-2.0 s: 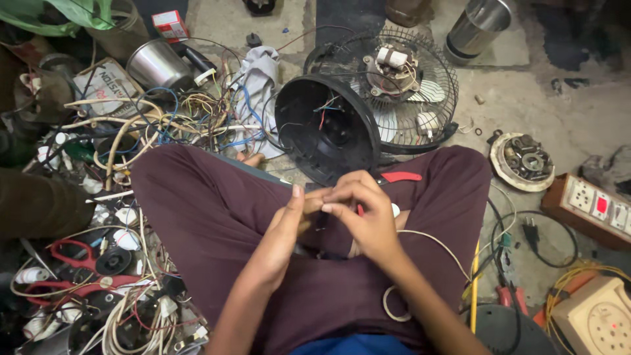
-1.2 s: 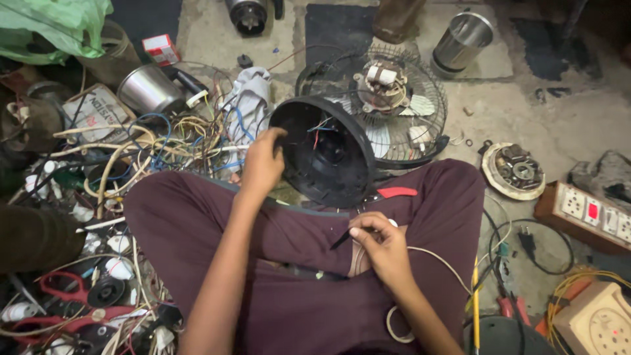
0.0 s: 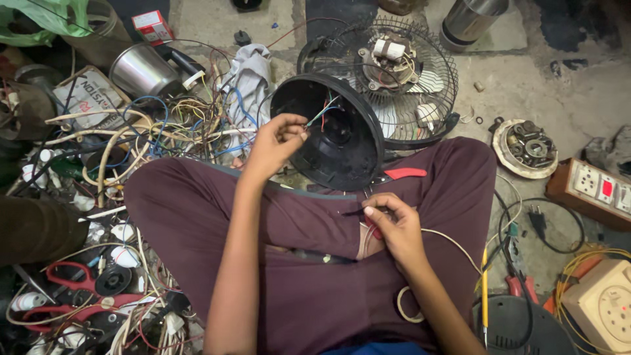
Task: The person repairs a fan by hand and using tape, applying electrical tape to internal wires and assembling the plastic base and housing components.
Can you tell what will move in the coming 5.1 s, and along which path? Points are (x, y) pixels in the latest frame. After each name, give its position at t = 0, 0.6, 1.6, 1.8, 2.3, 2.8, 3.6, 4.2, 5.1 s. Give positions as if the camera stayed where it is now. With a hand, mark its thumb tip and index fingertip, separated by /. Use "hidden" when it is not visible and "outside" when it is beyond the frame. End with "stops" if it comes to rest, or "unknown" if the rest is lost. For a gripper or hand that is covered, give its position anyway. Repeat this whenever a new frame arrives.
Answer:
strip of black electrical tape: (352, 212) (350, 215) (308, 139) (302, 142) (308, 140) (301, 137) (305, 137) stops
thin coloured fan wires: (321, 112) (323, 115) (314, 116) (312, 118) (309, 111) (308, 108) (314, 110) (317, 107) (316, 112)
left hand: (303, 137)/(303, 123) (314, 144)/(309, 123) (292, 139)/(294, 120) (292, 140)/(294, 124) (298, 141)/(300, 132) (298, 135)/(295, 132) (303, 136)/(300, 135) (301, 134)/(298, 133) (306, 126)/(296, 140)
right hand: (368, 211)/(366, 209) (362, 214)/(362, 209) (314, 147)/(320, 141) (309, 153)/(312, 150) (315, 148)/(317, 143) (309, 150)/(311, 146) (309, 138)/(311, 129) (309, 141)/(314, 134) (309, 139)/(315, 139)

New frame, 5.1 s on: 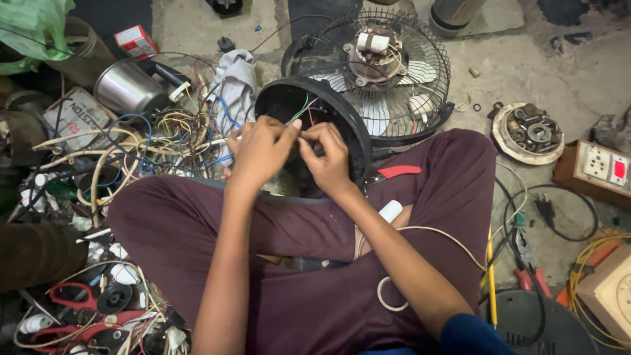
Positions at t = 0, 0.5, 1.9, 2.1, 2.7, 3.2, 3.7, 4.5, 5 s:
left hand: (296, 126)/(288, 140) (290, 127)/(289, 125) (291, 142)/(287, 126) (291, 140)/(284, 124) (289, 128)/(270, 112) (278, 127)/(275, 110) (294, 139)/(284, 116) (300, 128)/(286, 99) (301, 134)/(296, 93)
right hand: (301, 139)/(305, 137) (305, 136)/(317, 123) (300, 144)/(306, 140) (303, 141)/(313, 141) (304, 136)/(311, 128) (307, 137)/(304, 130) (306, 136)/(305, 133) (312, 133)/(312, 123) (311, 132)/(317, 119)

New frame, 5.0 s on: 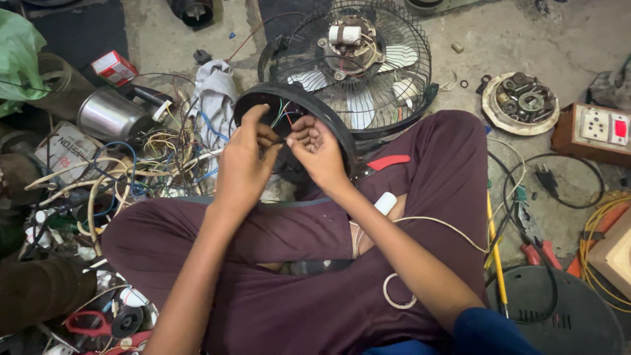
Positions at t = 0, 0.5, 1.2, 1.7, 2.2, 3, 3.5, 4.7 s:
strip of black electrical tape: (284, 140) (276, 138) (273, 146) (271, 150) (276, 148) (279, 140) (280, 142) hidden
roll of black electrical tape: (399, 290) (399, 290) (399, 290) (399, 290) (399, 290) (399, 290) (399, 290) (416, 294)
thin coloured fan wires: (281, 114) (278, 120) (279, 126) (273, 128) (270, 124) (278, 117) (280, 118) (265, 125)
left hand: (276, 147)/(263, 108) (262, 133)/(261, 125) (263, 159)/(262, 146) (257, 154)/(252, 145) (269, 147)/(269, 144) (277, 146)/(272, 137) (274, 148)/(273, 141) (228, 156)/(226, 141)
right hand: (290, 141)/(294, 127) (289, 142)/(294, 129) (284, 151)/(279, 144) (286, 150)/(278, 146) (290, 151)/(285, 151) (285, 147)/(288, 133) (287, 144)/(292, 132) (407, 321)/(391, 280)

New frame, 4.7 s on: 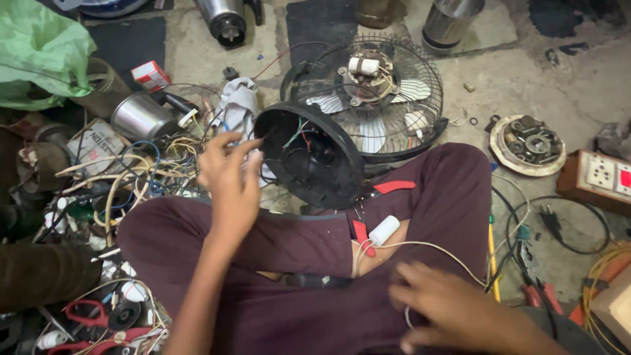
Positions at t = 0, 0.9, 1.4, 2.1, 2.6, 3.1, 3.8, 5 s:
roll of black electrical tape: (418, 318) (363, 246) (360, 250) (360, 228) (345, 243) (344, 248) (324, 255) (429, 150)
thin coloured fan wires: (295, 136) (310, 122) (313, 124) (307, 138) stops
left hand: (259, 159)/(259, 146) (308, 146)/(302, 138) (305, 145)/(300, 145) (349, 236)/(343, 209) (335, 237)/(335, 220) (338, 250)/(337, 239) (271, 231)/(262, 226) (354, 158)/(398, 152)
right hand: (407, 341)/(394, 298) (365, 266)/(370, 256) (363, 271)/(369, 263) (366, 251)/(359, 240) (350, 260)/(349, 247) (349, 264)/(348, 252) (330, 269)/(329, 251) (422, 171)/(415, 172)

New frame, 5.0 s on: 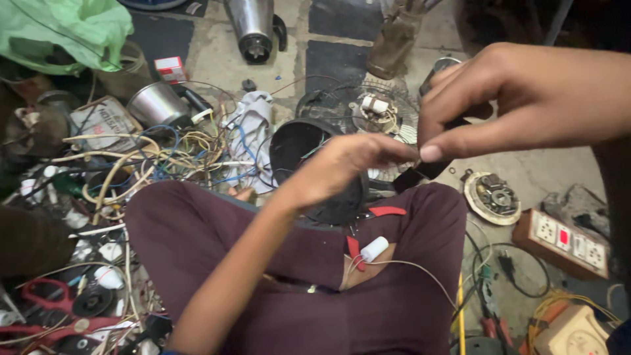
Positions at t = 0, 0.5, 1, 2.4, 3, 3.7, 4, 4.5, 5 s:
roll of black electrical tape: (439, 148) (415, 142) (380, 219) hidden (395, 332) stops
strip of black electrical tape: (408, 178) hidden hidden (293, 212) (315, 215) (315, 227) (332, 222) (391, 198) (321, 150)
thin coloured fan wires: (314, 151) (314, 151) (314, 151) (314, 151) (314, 151) (314, 151) (314, 151) (312, 129) (302, 129)
left hand: (375, 147)/(404, 153) (404, 170)/(409, 190) (371, 234)/(354, 240) (262, 197)/(306, 212) (296, 211)/(323, 212) (290, 183)/(333, 210) (279, 136)/(279, 130) (306, 149)/(302, 141) (304, 152)/(296, 146)
right hand: (436, 160)/(424, 165) (429, 150)/(425, 149) (392, 230)/(375, 216) (377, 321)/(359, 306) (319, 223)/(317, 206) (325, 240)/(322, 224) (361, 209)/(355, 203) (385, 195)/(391, 196) (332, 157)/(331, 148)

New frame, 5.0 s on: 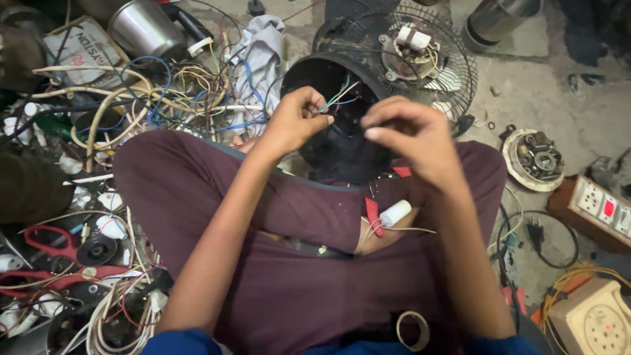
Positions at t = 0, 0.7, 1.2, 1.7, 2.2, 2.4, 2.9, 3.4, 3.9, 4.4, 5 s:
strip of black electrical tape: (361, 128) (328, 114) (325, 118) (326, 118) (328, 119) (330, 118) (330, 123) (314, 106) (326, 114) (322, 118) (321, 122)
thin coloured fan wires: (337, 97) (322, 106) (324, 115) (331, 114) hidden hidden hidden (294, 129) (300, 124) (300, 130) (298, 132)
left hand: (331, 121)/(323, 112) (326, 126)/(330, 107) (319, 112)/(323, 115) (319, 126)/(314, 104) (324, 126)/(312, 97) (331, 125)/(314, 97) (330, 144)/(326, 114) (315, 105)/(300, 88) (322, 118)/(307, 79) (307, 111)/(311, 95) (317, 121)/(308, 105)
right hand: (373, 139)/(373, 128) (338, 110)/(336, 104) (331, 116)/(331, 109) (336, 121)/(331, 112) (333, 120)/(331, 113) (334, 117)/(334, 108) (334, 124)/(332, 102) (327, 124)/(330, 112) (331, 112)/(330, 105) (335, 115)/(325, 108) (327, 127)/(324, 112)

